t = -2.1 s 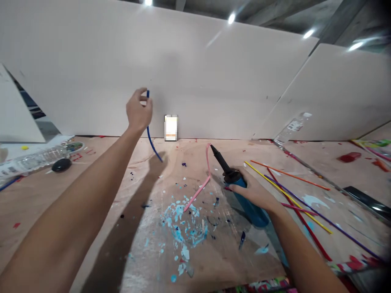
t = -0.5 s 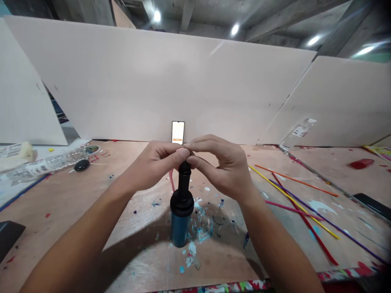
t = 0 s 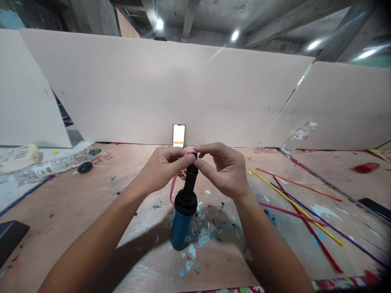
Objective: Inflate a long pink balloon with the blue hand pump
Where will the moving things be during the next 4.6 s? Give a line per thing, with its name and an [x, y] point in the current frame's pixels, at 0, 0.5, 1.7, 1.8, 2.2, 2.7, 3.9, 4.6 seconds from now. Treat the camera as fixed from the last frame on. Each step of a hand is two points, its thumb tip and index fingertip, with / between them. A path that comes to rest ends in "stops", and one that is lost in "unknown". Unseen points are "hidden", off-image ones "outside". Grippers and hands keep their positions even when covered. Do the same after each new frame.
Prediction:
blue and black hand pump: [185, 208] [186, 201] [180, 236] [180, 236] [181, 235] [177, 242] [177, 240] [175, 231]
long pink balloon: [173, 184] [172, 153] [196, 169] [197, 166] [197, 182] [192, 173] [189, 171] [191, 202]
left hand: [198, 157]/[194, 168] [176, 107]/[177, 102] [186, 170]/[194, 170] [187, 169]/[193, 168] [185, 171]/[190, 170] [183, 174]/[186, 175] [171, 182]/[183, 187] [189, 165]/[196, 172]
right hand: [195, 161]/[194, 151] [197, 151]/[199, 144] [199, 172]/[198, 170] [203, 172]/[198, 168] [203, 171]/[199, 173] [199, 177]/[194, 180] [199, 189]/[184, 181] [195, 177]/[191, 177]

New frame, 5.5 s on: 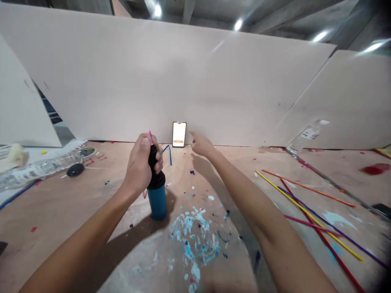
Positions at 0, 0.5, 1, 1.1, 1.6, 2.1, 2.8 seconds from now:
blue and black hand pump: [156, 189] [157, 166] [156, 166] [156, 165] [154, 165] [153, 164] [184, 249]
long pink balloon: [150, 137] [149, 136] [147, 133] [148, 133] [146, 132] [147, 133] [140, 168]
left hand: [150, 132]/[155, 144] [155, 139]/[158, 148] [151, 136]/[155, 142] [152, 136]/[156, 142] [152, 134]/[155, 141] [151, 136]/[155, 142] [147, 168]/[145, 164]
right hand: [194, 144]/[189, 131] [187, 140]/[183, 130] [183, 132]/[184, 132] [183, 132]/[184, 132] [185, 136]/[184, 133] [181, 138]/[183, 135] [191, 259]/[181, 233]

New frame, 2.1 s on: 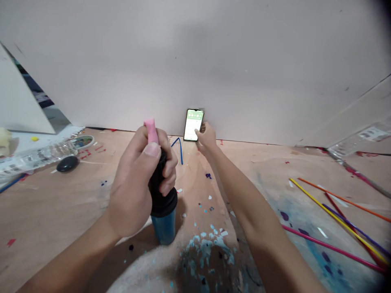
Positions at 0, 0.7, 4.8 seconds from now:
blue and black hand pump: [163, 207] outside outside
long pink balloon: [151, 131] [139, 195] [194, 218]
left hand: [161, 139]/[168, 151] [151, 195]/[148, 188] [122, 211]/[110, 229]
right hand: [196, 130]/[199, 126] outside unknown

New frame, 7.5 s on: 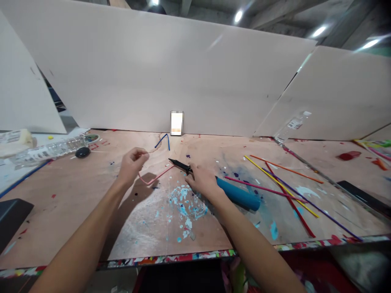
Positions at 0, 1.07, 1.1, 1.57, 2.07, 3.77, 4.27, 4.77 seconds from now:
blue and black hand pump: [223, 186] [223, 181] [223, 181] [221, 181] [182, 170] hidden hidden hidden
long pink balloon: [152, 181] [161, 173] [161, 173] [157, 175] [145, 133] [176, 152] [181, 151] [214, 211]
left hand: [147, 153]/[144, 156] [162, 166]/[164, 165] [162, 166]/[164, 166] [162, 165]/[161, 164] [144, 115]/[141, 117] unknown
right hand: [188, 177]/[191, 165] [185, 175]/[185, 172] [185, 175]/[184, 172] [185, 175]/[183, 172] [164, 155]/[162, 145] [221, 56]/[218, 79] [242, 69]/[241, 83] [239, 70]/[232, 84]

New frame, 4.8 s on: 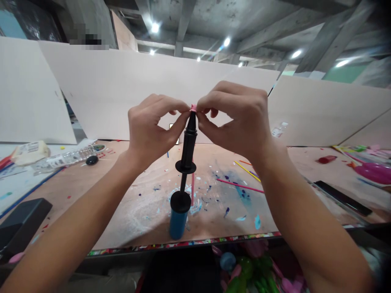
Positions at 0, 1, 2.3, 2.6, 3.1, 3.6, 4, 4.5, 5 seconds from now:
blue and black hand pump: [181, 194] [180, 206] [175, 202] [168, 195] [172, 219] [191, 235] [182, 238] [174, 234] [152, 239]
long pink balloon: [193, 177] [206, 112] [175, 122] [152, 121] [145, 146] [166, 153] [156, 156] [152, 150] [148, 129]
left hand: [185, 115]/[188, 113] [177, 127]/[177, 131] [171, 128]/[176, 140] [149, 123]/[154, 134] [149, 146]/[148, 148] [173, 170]/[174, 175] [165, 171]/[165, 176] [159, 173]/[159, 179] [144, 157]/[143, 159]
right hand: [200, 113]/[198, 118] [204, 142]/[200, 152] [170, 215]/[178, 190] [165, 225]/[169, 211] [178, 257]/[182, 228] [201, 246]/[189, 255] [191, 245]/[177, 229] [184, 241]/[181, 221] outside/[163, 239]

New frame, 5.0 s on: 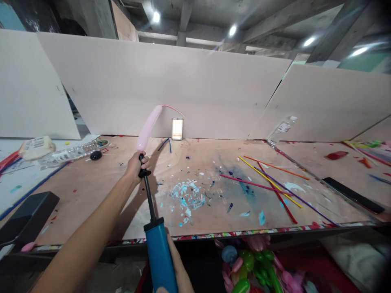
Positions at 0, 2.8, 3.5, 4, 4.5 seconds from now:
blue and black hand pump: [156, 234] [164, 226] [169, 221] [174, 250] [173, 252]
long pink balloon: [150, 124] [185, 112] [196, 110] [201, 117] [212, 110]
left hand: [147, 153]/[145, 155] [154, 168]/[154, 173] [155, 166]/[157, 171] [161, 173]/[161, 178] [142, 157]/[140, 161]
right hand: [161, 290]/[167, 234] [170, 243]/[173, 211] [173, 233]/[176, 207] [168, 206]/[166, 201] [164, 207]/[158, 212]

